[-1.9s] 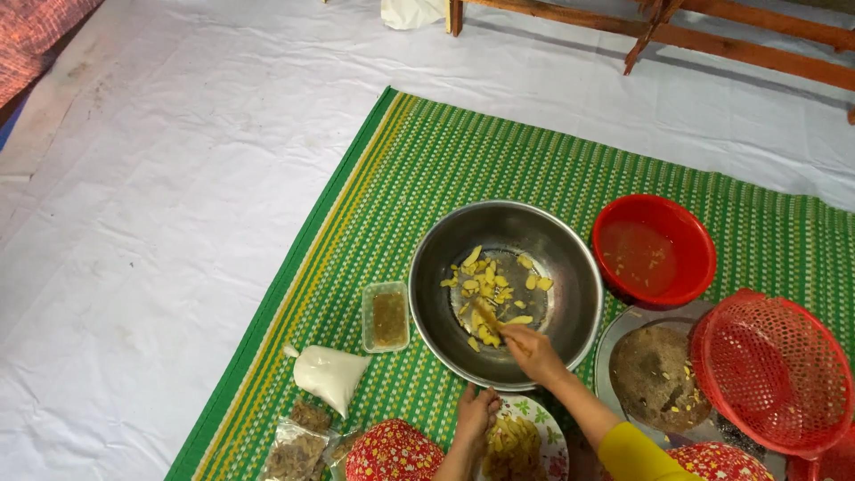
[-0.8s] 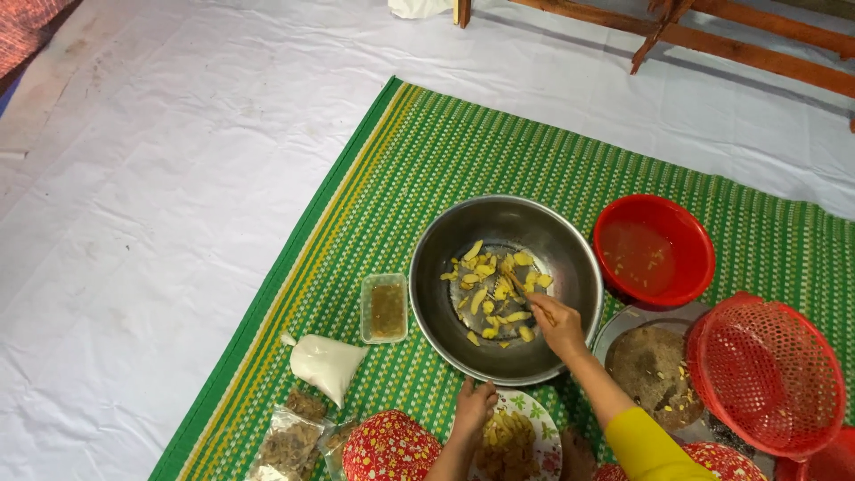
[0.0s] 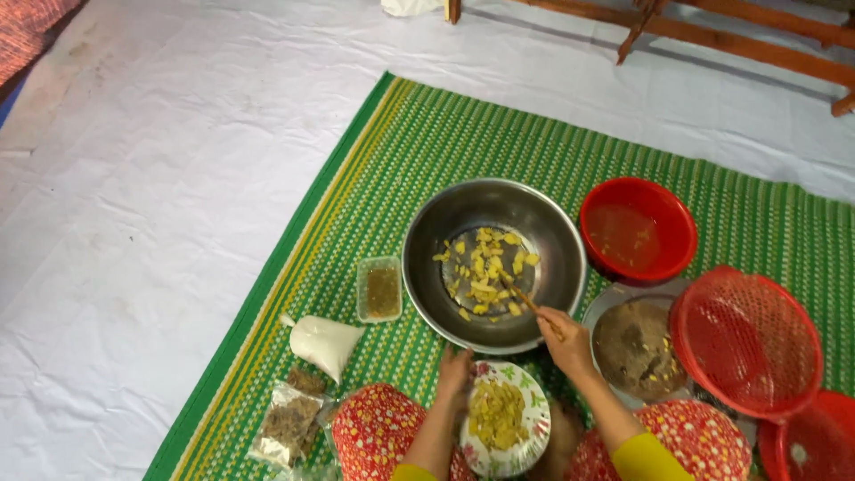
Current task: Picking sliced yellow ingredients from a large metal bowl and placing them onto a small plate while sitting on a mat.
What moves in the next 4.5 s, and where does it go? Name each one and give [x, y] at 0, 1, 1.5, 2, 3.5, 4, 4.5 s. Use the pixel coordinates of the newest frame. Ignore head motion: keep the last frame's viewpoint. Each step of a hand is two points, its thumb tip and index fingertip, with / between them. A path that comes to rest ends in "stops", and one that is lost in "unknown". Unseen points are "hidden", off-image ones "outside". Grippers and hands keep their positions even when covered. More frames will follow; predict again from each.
wooden chopsticks: [529, 303] [567, 422] [541, 431] [533, 432] [540, 413] [535, 413] [544, 407]
left hand: [468, 353]/[456, 346] [447, 418]/[417, 409] [455, 425]/[444, 424] [468, 427]/[471, 431] unknown
right hand: [540, 325]/[539, 313] [589, 442]/[583, 433] [550, 456]/[543, 443] [544, 455]/[535, 439] [549, 433]/[547, 423] [546, 428]/[544, 422] [555, 428]/[552, 415]

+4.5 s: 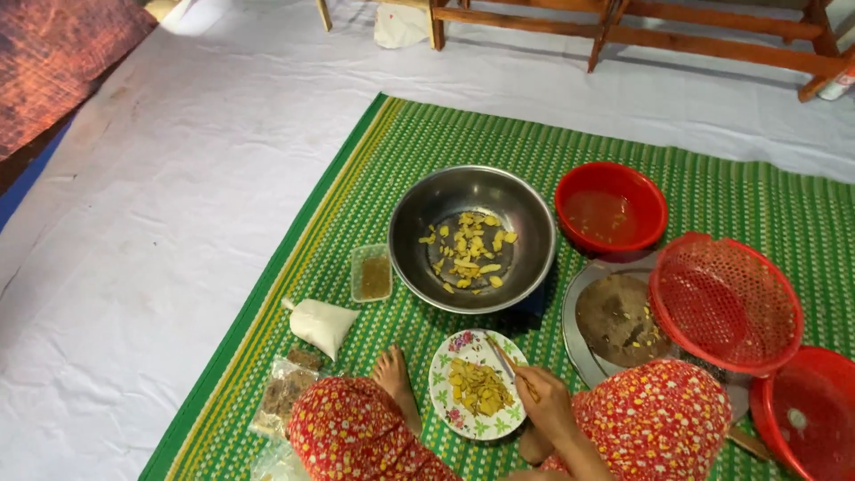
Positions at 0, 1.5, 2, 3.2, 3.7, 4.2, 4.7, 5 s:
wooden chopsticks: [510, 366] [509, 298] [509, 281] [481, 296] [518, 263] [481, 301] [473, 300] [473, 293]
left hand: outside [525, 392]/[506, 373] [487, 359]/[467, 354] [478, 345]/[463, 344] stops
right hand: [521, 385]/[518, 373] [516, 302]/[515, 295] [506, 290]/[504, 280] [488, 311]/[484, 301] [517, 281]/[517, 272] [492, 315]/[486, 306] [482, 317]/[477, 308] [477, 307]/[474, 300]

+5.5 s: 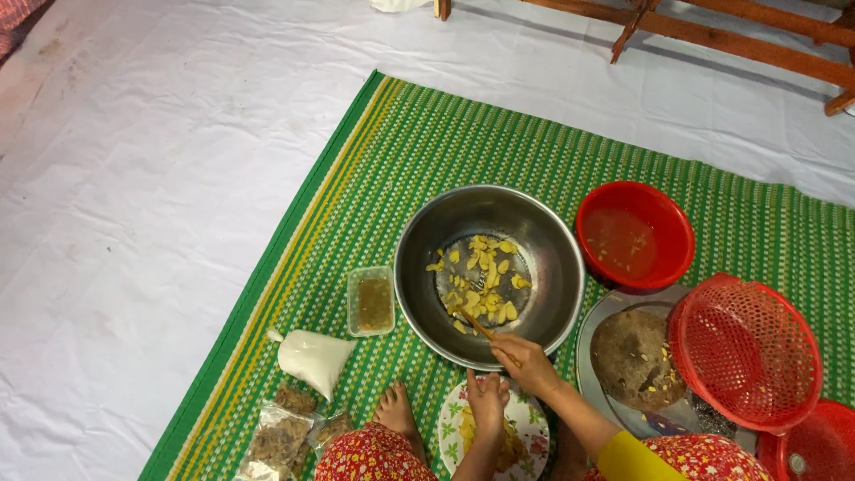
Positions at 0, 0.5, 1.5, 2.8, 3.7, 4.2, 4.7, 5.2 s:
wooden chopsticks: [485, 333] [489, 316] [513, 291] [501, 283] [531, 278] [508, 283] [487, 270] [474, 269]
right hand: [495, 351]/[490, 341] [493, 331]/[486, 321] [525, 295]/[523, 288] [512, 292]/[507, 283] [539, 283]/[537, 277] [522, 286]/[517, 281] [497, 279]/[495, 271] [482, 275]/[480, 269]

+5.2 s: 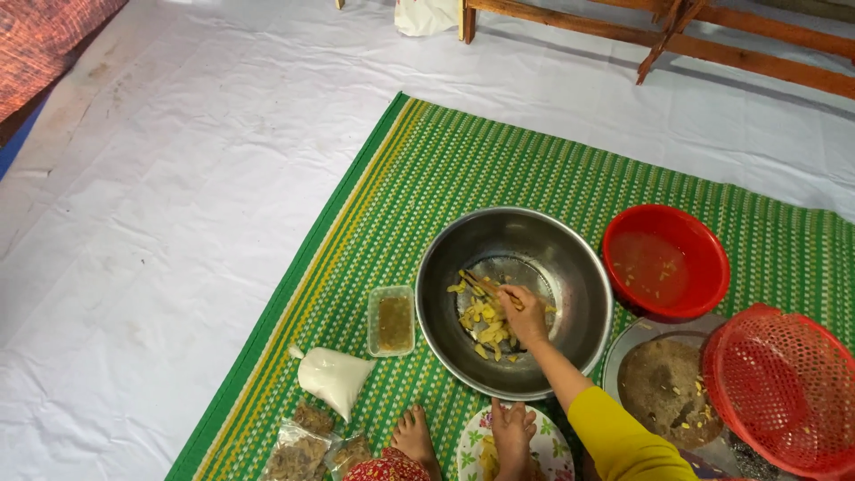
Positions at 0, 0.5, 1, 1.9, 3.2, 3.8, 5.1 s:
wooden chopsticks: [492, 290] [489, 313] [545, 334] [540, 357] [562, 347] [561, 352] [562, 326]
left hand: [517, 408]/[495, 401] [516, 407]/[495, 400] [512, 407]/[492, 394] [507, 407]/[484, 389] stops
right hand: [500, 296]/[498, 291] [490, 322]/[490, 316] [550, 343]/[545, 333] [550, 378]/[543, 365] [565, 366]/[564, 351] [568, 376]/[566, 363] [563, 344]/[561, 329]

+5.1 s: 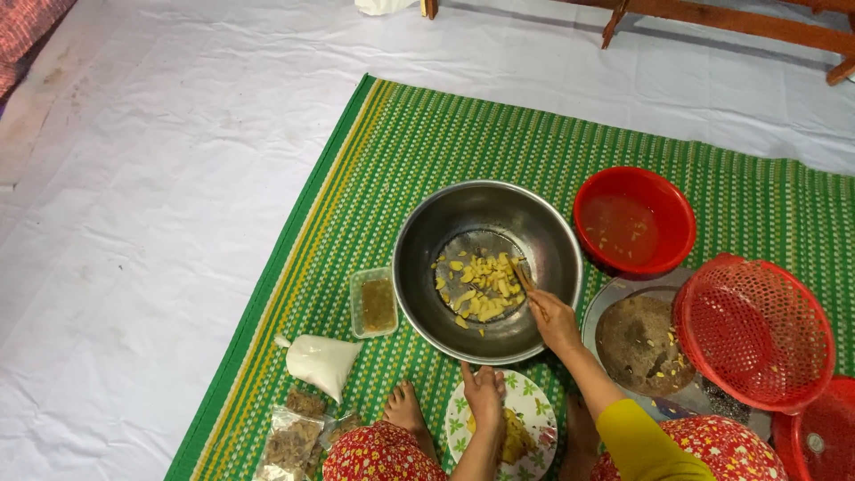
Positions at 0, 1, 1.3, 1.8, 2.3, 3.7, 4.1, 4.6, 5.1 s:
wooden chopsticks: [529, 290] [492, 304] [529, 284] [511, 283] [515, 332] [520, 308] [513, 312] [526, 323] [495, 348]
right hand: [531, 307]/[528, 293] [503, 321]/[497, 309] [528, 300]/[525, 287] [513, 294]/[510, 282] [515, 340]/[509, 330] [526, 321]/[520, 306] [523, 332]/[519, 318] [533, 340]/[527, 327] [508, 360]/[501, 346]

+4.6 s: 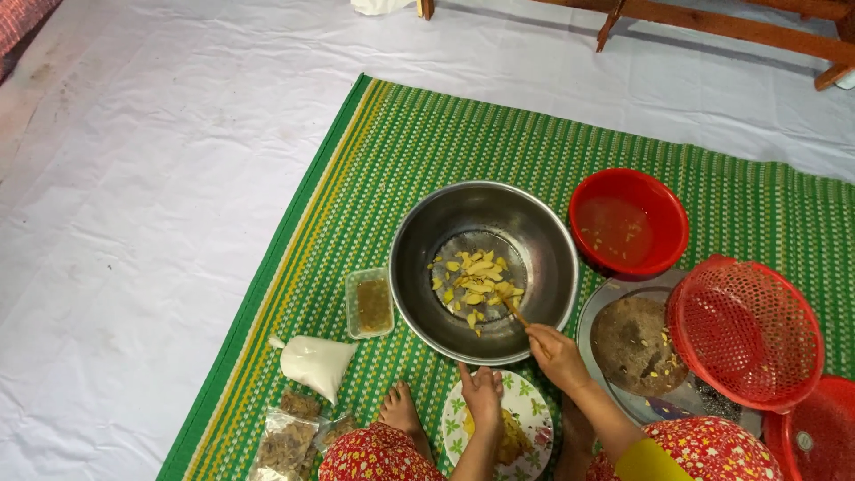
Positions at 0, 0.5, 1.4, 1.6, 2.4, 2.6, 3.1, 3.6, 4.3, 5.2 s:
wooden chopsticks: [525, 325] [495, 349] [484, 322] [473, 315] [457, 279] [464, 285] [487, 302] [536, 332] [504, 323] [545, 282]
left hand: [486, 373]/[461, 362] [487, 373]/[463, 362] [487, 373]/[463, 364] [486, 373]/[463, 366] [488, 375]/[464, 366] [489, 374]/[464, 365] [490, 374]/[470, 366] [497, 403]/[488, 384] [493, 434]/[485, 403] [508, 383]/[479, 374]
right hand: [532, 341]/[526, 329] [508, 361]/[500, 348] [496, 339]/[487, 328] [485, 335]/[477, 324] [465, 289]/[462, 281] [470, 291]/[468, 289] [494, 311]/[491, 304] [553, 345]/[552, 331] [511, 328]/[506, 319] [554, 293]/[554, 286]

